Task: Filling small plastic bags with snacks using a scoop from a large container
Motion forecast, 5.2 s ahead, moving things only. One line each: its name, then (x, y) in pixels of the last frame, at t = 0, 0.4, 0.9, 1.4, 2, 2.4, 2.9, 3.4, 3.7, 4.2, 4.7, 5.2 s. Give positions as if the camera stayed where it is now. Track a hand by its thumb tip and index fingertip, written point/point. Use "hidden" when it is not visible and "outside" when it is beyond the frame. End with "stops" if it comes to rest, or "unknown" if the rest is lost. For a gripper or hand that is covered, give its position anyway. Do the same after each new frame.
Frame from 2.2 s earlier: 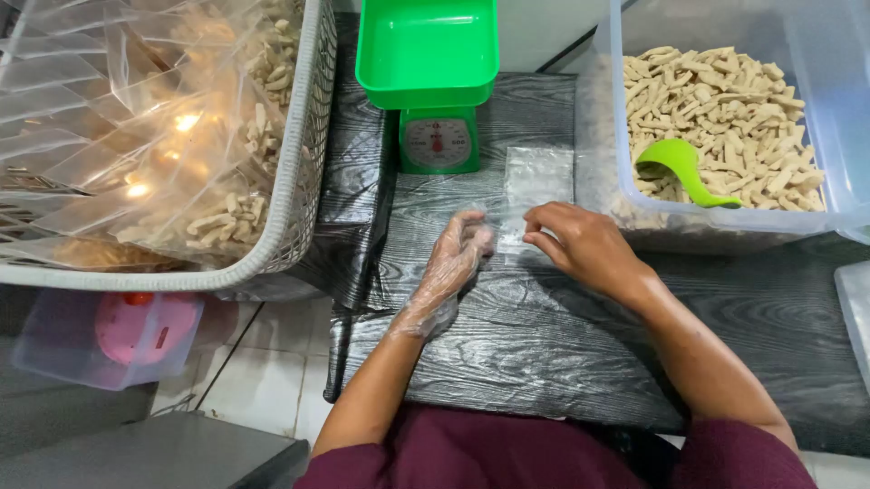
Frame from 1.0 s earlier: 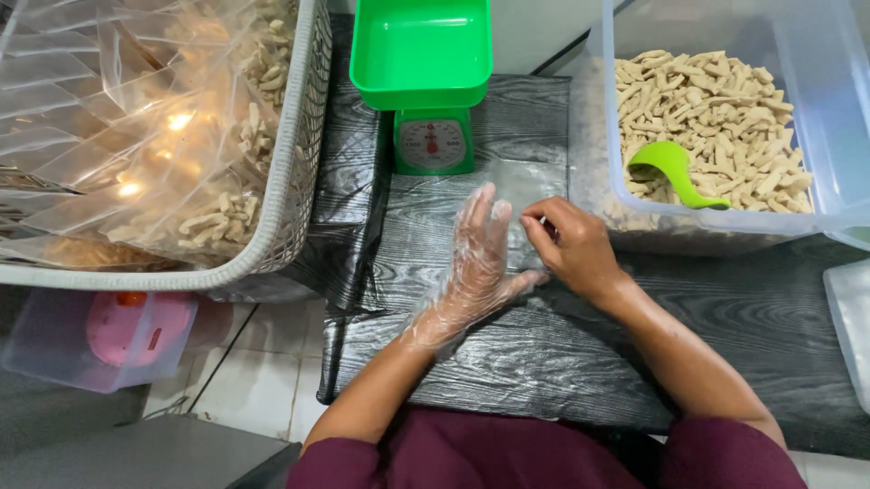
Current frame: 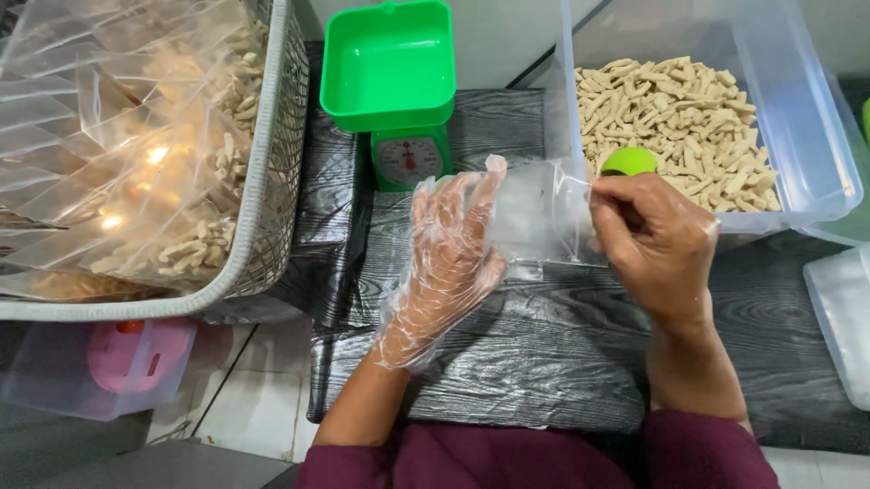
lime green plastic scoop: (629, 164) (629, 164) (659, 150) (680, 154) (719, 138) (729, 139) (669, 198) (628, 219) (700, 176) (668, 157) (689, 150) (715, 140)
small clear plastic bag: (536, 213) (533, 218) (543, 194) (549, 207) stops
left hand: (494, 251)/(496, 170) (552, 227)/(518, 171) (572, 216)/(542, 148) (564, 237)/(545, 158) (566, 234)/(543, 151) (569, 234)/(547, 155) (569, 229)/(538, 152) (570, 227)/(537, 147) (566, 226)/(539, 153) (565, 226)/(539, 155) stops
right hand: (599, 192)/(593, 189) (610, 217)/(628, 174) (653, 160)/(641, 151) (684, 133)/(654, 151) (800, 79)/(771, 103) (840, 88)/(793, 117) (680, 206)/(695, 190) (596, 256)/(627, 238) (693, 205)/(727, 182) (667, 150)/(656, 154) (707, 113)/(685, 140) (773, 85)/(756, 100)

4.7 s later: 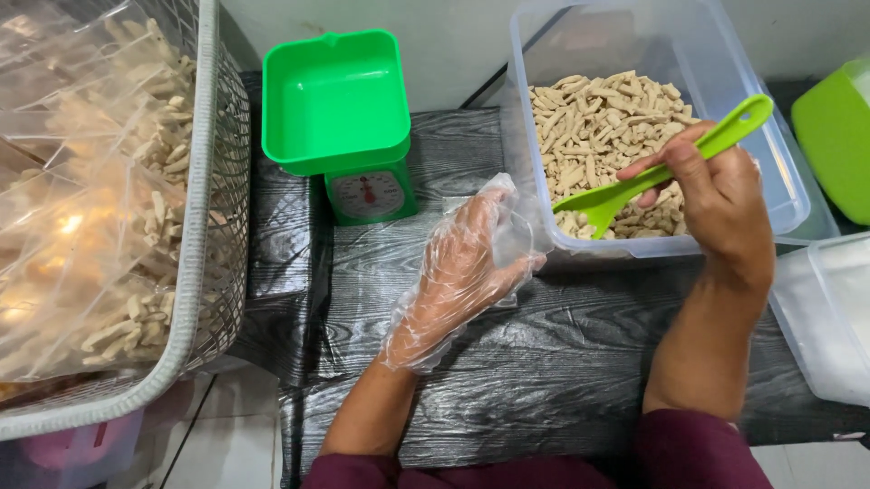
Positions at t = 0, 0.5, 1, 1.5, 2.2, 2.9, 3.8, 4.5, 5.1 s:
lime green plastic scoop: (652, 175) (675, 162) (693, 155) (691, 175) (624, 253) (611, 165) (623, 183) (678, 166) (698, 156)
left hand: (538, 263)/(507, 192) (537, 264)/(510, 192) (537, 263)/(509, 191) (537, 262)/(510, 193) (535, 252)/(496, 180) (535, 246)/(501, 196) (534, 252)/(503, 190) (533, 256)/(509, 193) (533, 260)/(511, 194)
right hand: (667, 139)/(647, 164) (726, 108)/(711, 122) (780, 97)/(764, 118) (801, 129)/(768, 139) (634, 300)/(652, 266) (614, 168)/(599, 162) (627, 166)/(612, 180) (749, 108)/(746, 120) (801, 107)/(790, 124)

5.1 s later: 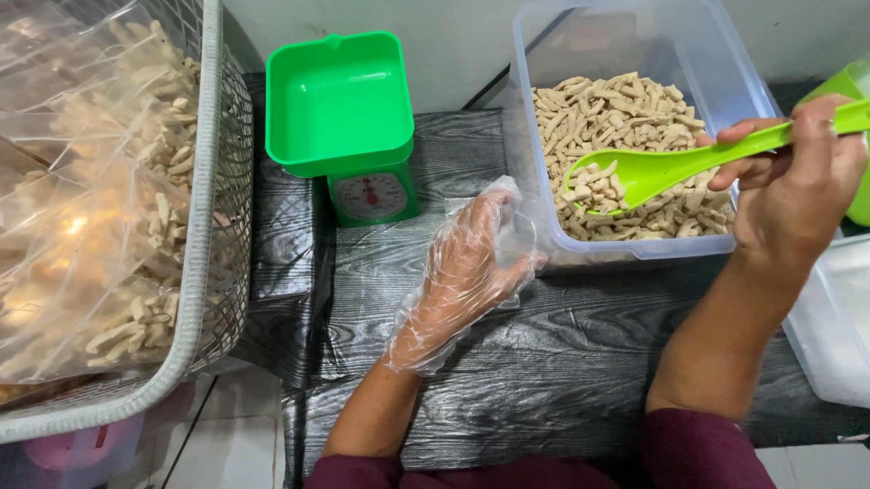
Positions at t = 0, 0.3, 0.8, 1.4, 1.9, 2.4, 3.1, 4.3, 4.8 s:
lime green plastic scoop: (700, 159) (695, 174) (648, 252) (683, 168) (643, 180) (632, 191) (661, 177) (690, 180) (642, 243)
left hand: (535, 262)/(514, 196) (539, 261)/(514, 194) (541, 247)/(503, 187) (540, 251)/(504, 193) (540, 254)/(503, 195) (538, 255)/(507, 195) (537, 249)/(509, 192) (538, 259)/(513, 200) (537, 259)/(497, 183)
right hand: (803, 111)/(792, 128) (838, 133)/(806, 133) (686, 290)/(700, 276) (713, 169)/(704, 166) (661, 152)/(649, 168) (647, 173)/(624, 188) (724, 118)/(692, 148) (855, 155)/(777, 144) (711, 287)/(694, 241)

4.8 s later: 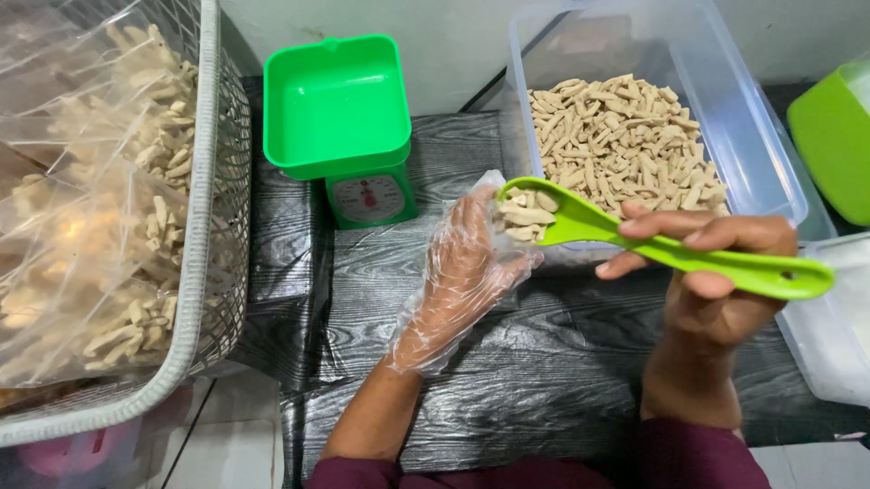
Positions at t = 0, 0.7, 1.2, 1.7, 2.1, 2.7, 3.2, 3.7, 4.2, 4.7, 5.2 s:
lime green plastic scoop: (639, 242) (616, 258) (636, 269) (631, 276) (651, 254) (645, 169) (637, 190) (628, 186) (650, 184) (676, 171) (698, 170)
left hand: (535, 259)/(494, 184) (528, 244)/(482, 176) (527, 246)/(486, 180) (533, 245)/(486, 174) (531, 243)/(489, 183) (521, 241)/(484, 181) (525, 246)/(488, 187) (526, 247)/(490, 189) (528, 246)/(493, 193) (530, 257)/(498, 194) (528, 259)/(499, 194)
right hand: (708, 285)/(690, 240) (664, 344)/(659, 315) (692, 349)/(689, 312) (692, 332)/(646, 291) (711, 349)/(708, 310) (657, 179)/(651, 175) (663, 168)/(641, 186) (644, 150)/(614, 182) (706, 121)/(673, 155) (796, 105)/(750, 120) (866, 140)/(821, 139)

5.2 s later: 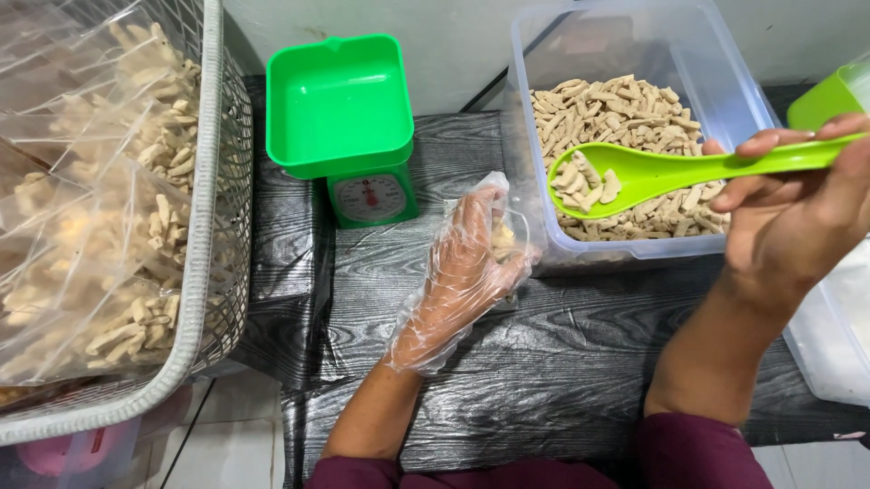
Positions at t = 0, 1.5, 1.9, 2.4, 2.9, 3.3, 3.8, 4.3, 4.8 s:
lime green plastic scoop: (700, 168) (695, 261) (588, 318) (550, 327) (539, 324) (521, 327) (539, 313) (553, 314) (573, 338)
small clear plastic bag: (510, 239) (489, 229) (489, 233) (461, 275) (435, 277) (436, 278) (438, 277) (436, 286) (404, 345)
single beige snack stick: hidden (511, 283) (511, 283) (511, 283) (511, 283) (500, 286) (499, 287) (487, 331) (487, 331)
left hand: (530, 257)/(501, 192) (512, 240)/(472, 176) (516, 245)/(476, 180) (483, 288)/(480, 250) (486, 270)/(483, 260) (485, 262)/(484, 252) (483, 265)/(485, 255) (472, 273)/(472, 259) (455, 328)/(461, 318)
right hand: (868, 138)/(822, 137) (827, 366)/(821, 305) (584, 346)/(591, 334) (526, 358)/(539, 346) (510, 359)/(523, 343) (493, 363)/(507, 350) (520, 341)/(538, 333) (551, 333)/(567, 328) (590, 348)/(601, 341)

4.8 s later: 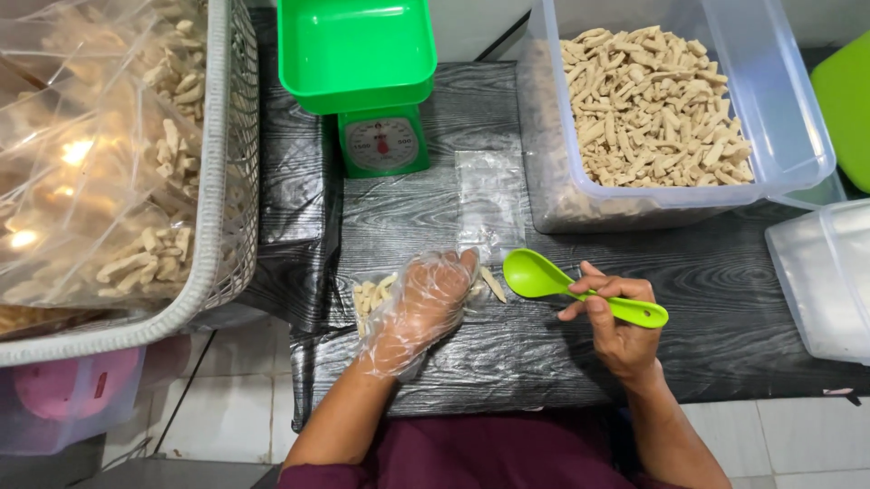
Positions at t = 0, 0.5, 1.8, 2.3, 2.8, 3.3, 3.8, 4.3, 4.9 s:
lime green plastic scoop: (578, 289) (551, 305) (843, 105) (768, 113) (645, 106) (601, 150) (591, 140) stops
small clear plastic bag: (408, 295) (411, 301) (613, 96) (503, 180) (493, 212) (504, 189) (512, 194) (517, 226) (531, 226)
left hand: (458, 280)/(465, 270) (461, 295)/(466, 272) (644, 108)/(629, 42) (536, 180)/(502, 111) (493, 185)/(493, 101) (536, 193)/(491, 120) (543, 191)/(499, 122) (563, 280)/(507, 115) (556, 251)/(545, 181)
right hand: (594, 299)/(605, 293) (565, 319)/(578, 314) outside (813, 143)/(832, 131) (649, 101)/(641, 106) (603, 203)/(604, 164) (593, 199)/(612, 133) (546, 234)/(549, 228) (562, 221)/(574, 232)

